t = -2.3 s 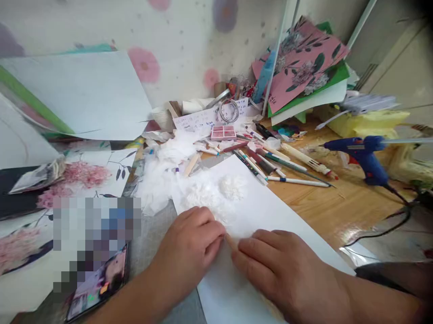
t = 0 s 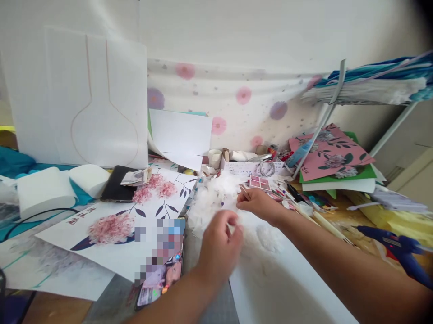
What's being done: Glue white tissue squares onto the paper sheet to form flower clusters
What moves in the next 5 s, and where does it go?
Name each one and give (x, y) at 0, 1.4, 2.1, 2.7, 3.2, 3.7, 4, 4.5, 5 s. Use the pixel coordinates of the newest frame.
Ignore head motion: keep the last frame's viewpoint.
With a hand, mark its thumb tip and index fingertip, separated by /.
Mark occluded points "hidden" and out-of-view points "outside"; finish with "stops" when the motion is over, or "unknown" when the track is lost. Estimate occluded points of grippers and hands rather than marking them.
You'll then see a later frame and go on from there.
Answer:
pointed wooden craft stick: (245, 193) (354, 290) (327, 293) (317, 303) (324, 302) (324, 300) (317, 299) (309, 284) (317, 246)
white tissue square: (234, 205) (271, 279) (273, 277) (273, 278) (273, 280) (274, 276) (269, 275) (267, 272) hidden
left hand: (237, 226)/(238, 221) (272, 273)/(272, 280) (268, 265)/(273, 272) (269, 290)/(273, 292) (268, 296)/(270, 297) (267, 287)/(271, 288) (259, 275)/(264, 272) (256, 273)/(262, 268) (264, 273)/(266, 280)
right hand: (234, 203)/(237, 206) (345, 287)/(336, 292) (325, 296)/(312, 290) (316, 307)/(298, 289) (323, 309)/(308, 294) (322, 303)/(307, 291) (318, 305)/(302, 293) (310, 288)/(296, 282) (335, 244)/(319, 248)

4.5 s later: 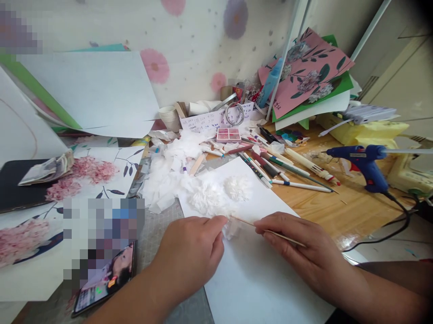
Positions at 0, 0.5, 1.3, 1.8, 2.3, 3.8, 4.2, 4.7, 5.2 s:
pointed wooden craft stick: (268, 230) (272, 191) (296, 204) (318, 216) (268, 239) (261, 246) (271, 238) (272, 249) (254, 190)
white tissue square: hidden hidden (174, 180) (230, 225) (229, 230) (231, 230) (230, 229) (234, 232) hidden
left hand: (216, 235)/(226, 225) (216, 237)/(221, 241) (173, 186)/(161, 167) (223, 220)/(223, 225) (221, 221)/(224, 227) (219, 237)/(231, 240) (218, 240)/(229, 248) (218, 247)/(233, 251) (221, 255)/(221, 258)
right hand: (269, 234)/(254, 233) (292, 183)/(274, 193) (184, 178)/(193, 180) (327, 159)/(290, 192) (283, 252)/(265, 245) (261, 266)/(264, 263) (271, 247)/(268, 244) (272, 257)/(267, 259) (251, 193)/(246, 191)

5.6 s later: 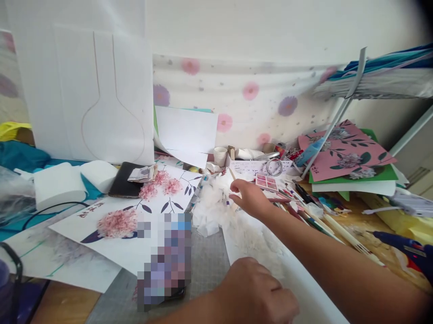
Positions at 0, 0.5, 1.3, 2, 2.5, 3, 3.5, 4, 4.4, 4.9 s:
pointed wooden craft stick: (234, 179) (267, 196) (292, 239) (324, 286) (310, 304) (341, 305) (318, 283) (323, 262) (333, 285) (330, 279)
white tissue square: hidden (244, 207) (277, 264) (274, 271) (268, 270) (273, 274) (274, 274) hidden hidden hidden
white tissue square: hidden hidden hidden hidden hidden hidden hidden (242, 272) (251, 266) (264, 261)
left hand: (292, 312)/(283, 313) (241, 215)/(234, 205) (271, 257)/(270, 259) (268, 261)/(269, 267) (259, 270)/(270, 269) (262, 273)/(270, 282) (263, 276)/(268, 287) (241, 267)/(246, 262) (241, 268)/(244, 275) (257, 263)/(260, 258)
right hand: (228, 193)/(230, 190) (247, 205)/(254, 201) (283, 259)/(287, 251) (325, 292)/(309, 282) (311, 311)/(293, 302) (340, 313)/(320, 298) (316, 288)/(301, 278) (328, 256)/(312, 259) (334, 290)/(320, 284) (332, 277)/(318, 275)

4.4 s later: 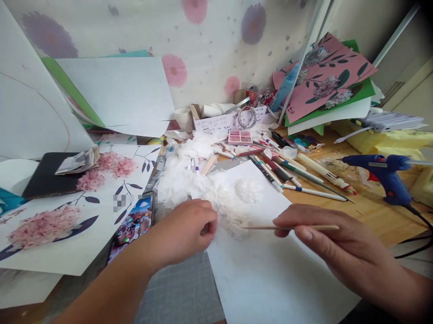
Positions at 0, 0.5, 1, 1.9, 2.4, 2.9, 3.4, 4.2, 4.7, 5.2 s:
pointed wooden craft stick: (290, 228) (287, 222) (281, 223) (303, 216) (272, 219) (278, 202) (276, 208) (274, 218) (263, 184) (211, 162)
white tissue square: (218, 227) (228, 220) (236, 221) (244, 221) (240, 221) (242, 224) (244, 225) (242, 225) hidden hidden
left hand: (207, 233)/(210, 238) (221, 224)/(223, 218) (238, 216)/(236, 210) (241, 211)/(239, 215) (231, 211)/(233, 217) (233, 231)/(237, 234) (234, 233)/(239, 236) (229, 226)/(238, 225) (232, 229)/(236, 232) (228, 226)/(225, 232)
right hand: (292, 231)/(276, 230) (290, 220)/(276, 221) (282, 226)/(266, 227) (298, 215)/(285, 217) (268, 215)/(261, 223) (279, 190)/(273, 204) (275, 200)/(268, 213) (277, 214)/(269, 220) (246, 157)/(244, 176) (190, 161)/(193, 155)

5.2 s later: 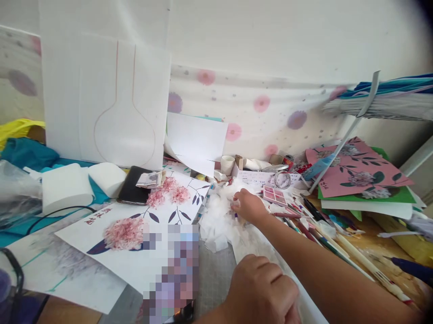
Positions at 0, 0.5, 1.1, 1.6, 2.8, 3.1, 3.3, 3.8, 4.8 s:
pointed wooden craft stick: (266, 217) (234, 193) (255, 213) (248, 195) (342, 302) (345, 307) (346, 304) (371, 300) (315, 287)
white tissue square: hidden hidden hidden (243, 211) (288, 280) (290, 285) (298, 293) (299, 299) (293, 297)
left hand: (290, 294)/(286, 301) (289, 300)/(291, 304) (296, 295)/(307, 304) (256, 246)/(253, 226) (282, 274)/(278, 277) (286, 277)/(281, 280) (292, 282)/(287, 285) (290, 283)/(292, 291) (278, 299)/(287, 294)
right hand: (234, 204)/(236, 199) (228, 196)/(229, 195) (250, 214)/(248, 212) (238, 201)/(241, 204) (336, 299)/(326, 302) (339, 306)/(328, 308) (337, 299)/(325, 301) (362, 292)/(353, 301) (305, 280)/(305, 295)

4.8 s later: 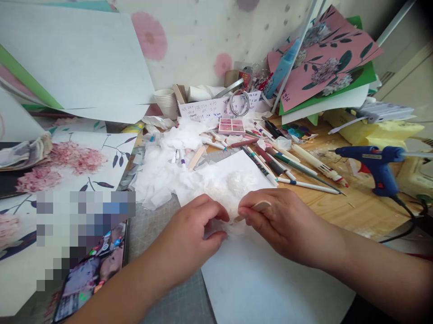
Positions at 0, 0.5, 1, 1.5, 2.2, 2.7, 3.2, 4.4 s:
pointed wooden craft stick: (252, 211) (260, 217) (198, 179) (163, 157) (277, 210) (257, 213) (238, 214) (269, 206)
white tissue square: hidden hidden hidden (155, 166) (221, 216) (233, 225) (229, 226) (235, 227)
left hand: (218, 233)/(228, 225) (218, 234)/(230, 238) (205, 228)/(216, 222) (205, 240)/(215, 239) (216, 208)/(212, 213) (224, 219)/(224, 225) (217, 216)/(222, 222) (221, 228)/(220, 228)
right hand: (240, 209)/(243, 220) (254, 215)/(247, 224) (191, 149)/(196, 161) (156, 161)/(161, 159) (261, 182)/(244, 205) (244, 212)/(249, 228) (226, 216)/(236, 224) (262, 192)/(258, 213)

